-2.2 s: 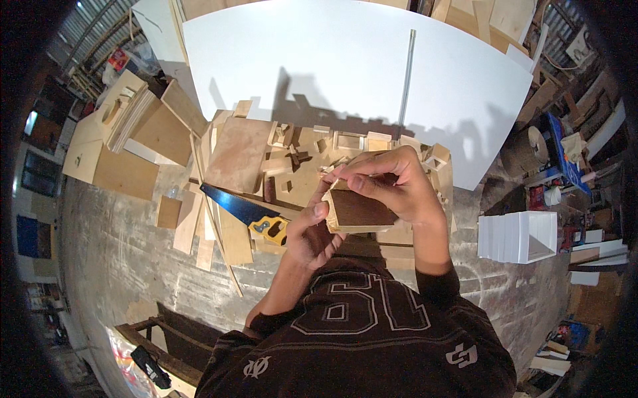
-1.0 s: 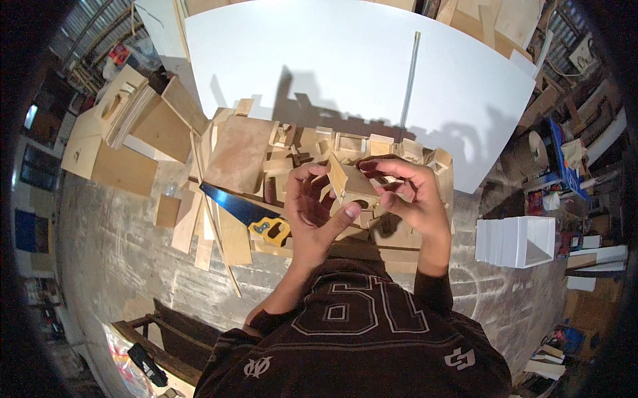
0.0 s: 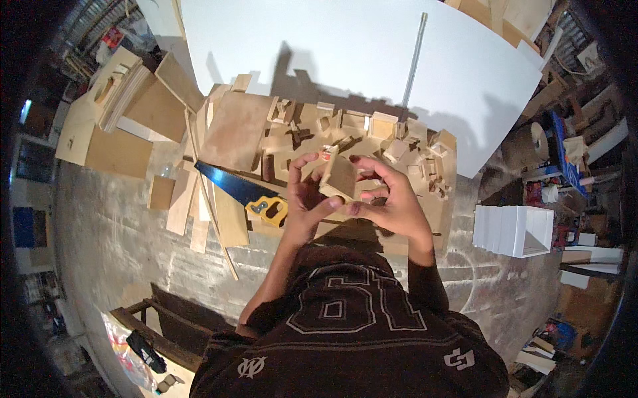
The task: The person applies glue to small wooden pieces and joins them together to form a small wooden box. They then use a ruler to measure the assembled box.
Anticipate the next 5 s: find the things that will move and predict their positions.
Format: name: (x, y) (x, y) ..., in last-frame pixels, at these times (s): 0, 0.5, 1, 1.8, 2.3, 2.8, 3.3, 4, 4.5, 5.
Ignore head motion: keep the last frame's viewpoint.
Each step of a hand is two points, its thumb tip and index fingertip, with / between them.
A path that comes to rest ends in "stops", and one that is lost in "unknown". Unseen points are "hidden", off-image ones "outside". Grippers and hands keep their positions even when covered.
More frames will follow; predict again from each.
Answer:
long thin wooden strip: (208, 201) (208, 201) (208, 201) (200, 199) (169, 186) (345, 239) (347, 231) stops
left hand: (340, 201)/(312, 154) (303, 236)/(294, 220) (224, 240)/(222, 242) (218, 240)/(223, 243) (201, 267)/(205, 268) (291, 242)/(292, 234) (303, 199)/(302, 200) (324, 194)/(320, 194) stops
right hand: (347, 204)/(354, 160) (336, 197)/(357, 180) (328, 194)/(350, 177) (306, 210)/(315, 195) (286, 216)/(291, 206) (320, 245)/(323, 234) (355, 248)/(355, 249) stops

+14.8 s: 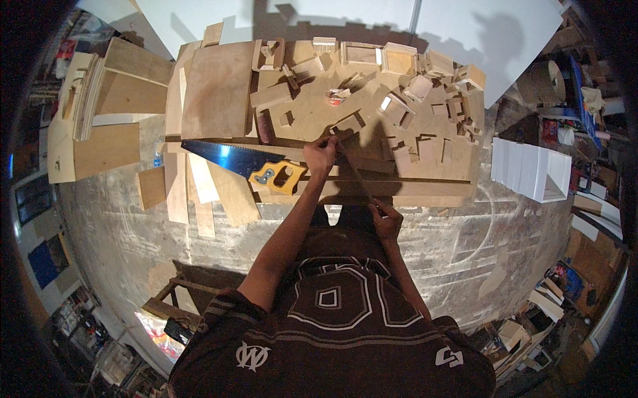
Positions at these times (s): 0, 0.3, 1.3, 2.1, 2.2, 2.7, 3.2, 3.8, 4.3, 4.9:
long thin wooden strip: (371, 197) (369, 197) (368, 198) (368, 197) (368, 197) (368, 197) (368, 196) (368, 196) (369, 195) (430, 203)
left hand: (334, 138)/(331, 139) (333, 138)/(332, 139) (334, 138)/(330, 138) (334, 137)/(331, 138) (334, 137)/(330, 138) (334, 137)/(330, 138) (334, 137)/(330, 137) (336, 140)/(331, 137) (338, 139)/(332, 137) (342, 138)/(322, 122)
right hand: (371, 206)/(376, 199) (370, 206)/(375, 199) (370, 206)/(375, 199) (369, 206)/(374, 199) (369, 206)/(374, 199) (369, 206)/(375, 199) (369, 205)/(375, 199) (369, 206)/(374, 199) (370, 206)/(375, 199) (428, 217)/(427, 214)

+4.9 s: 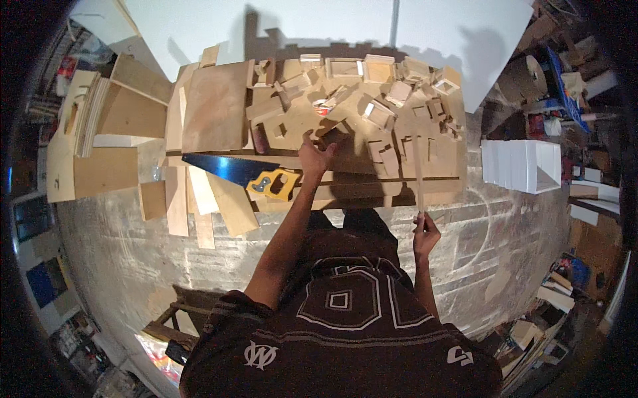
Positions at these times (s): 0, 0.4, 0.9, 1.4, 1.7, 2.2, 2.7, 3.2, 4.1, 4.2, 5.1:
long thin wooden strip: (421, 202) (453, 201) (444, 194) (451, 195) (448, 195) (429, 198) (416, 201) (408, 205) (406, 202) (407, 201) (417, 200)
small flat wooden piece: (377, 151) (377, 151) (378, 150) (379, 149) (386, 149) (310, 137) (318, 129) (321, 131) (346, 150) (355, 155) (368, 154)
left hand: (331, 146)/(312, 133) (345, 159)/(335, 150) (387, 164)/(375, 144) (382, 154)/(376, 149) (375, 155)/(372, 150) (302, 151)/(296, 153) (310, 141)/(306, 141) (311, 141)/(309, 141) (332, 157)/(329, 152) (343, 160)/(340, 154) (356, 160)/(350, 147)
right hand: (421, 215)/(420, 213) (451, 210)/(450, 207) (444, 204)/(447, 200) (451, 203)/(452, 198) (448, 203)/(449, 198) (430, 207)/(431, 203) (418, 211)/(417, 209) (411, 214)/(409, 212) (409, 211)/(409, 209) (409, 211)/(410, 208) (419, 208)/(420, 205)

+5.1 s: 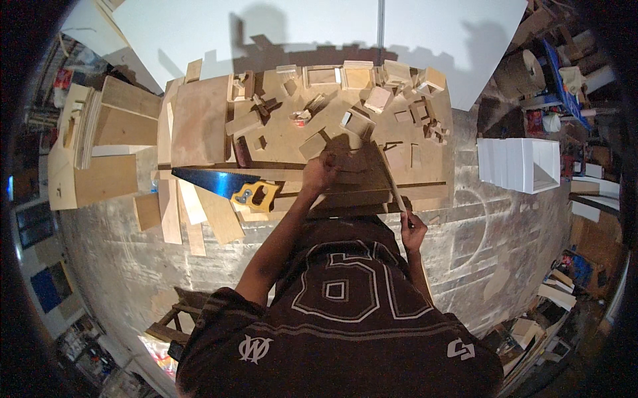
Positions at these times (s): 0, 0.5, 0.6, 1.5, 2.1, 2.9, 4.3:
long thin wooden strip: (402, 206) (408, 203) (413, 198) (421, 191) (413, 191) (406, 192) (365, 206)
left hand: (337, 168)/(332, 156) (316, 152)/(302, 145) (310, 145)/(297, 135) (315, 155)/(307, 134) (309, 172)/(310, 148) (305, 165)/(300, 142) (301, 170)/(291, 155)
right hand: (403, 214)/(405, 210) (408, 208)/(411, 203) (414, 205)/(418, 197) (420, 194)/(424, 188) (414, 197)/(416, 190) (408, 198)/(410, 191) (365, 208)/(367, 202)

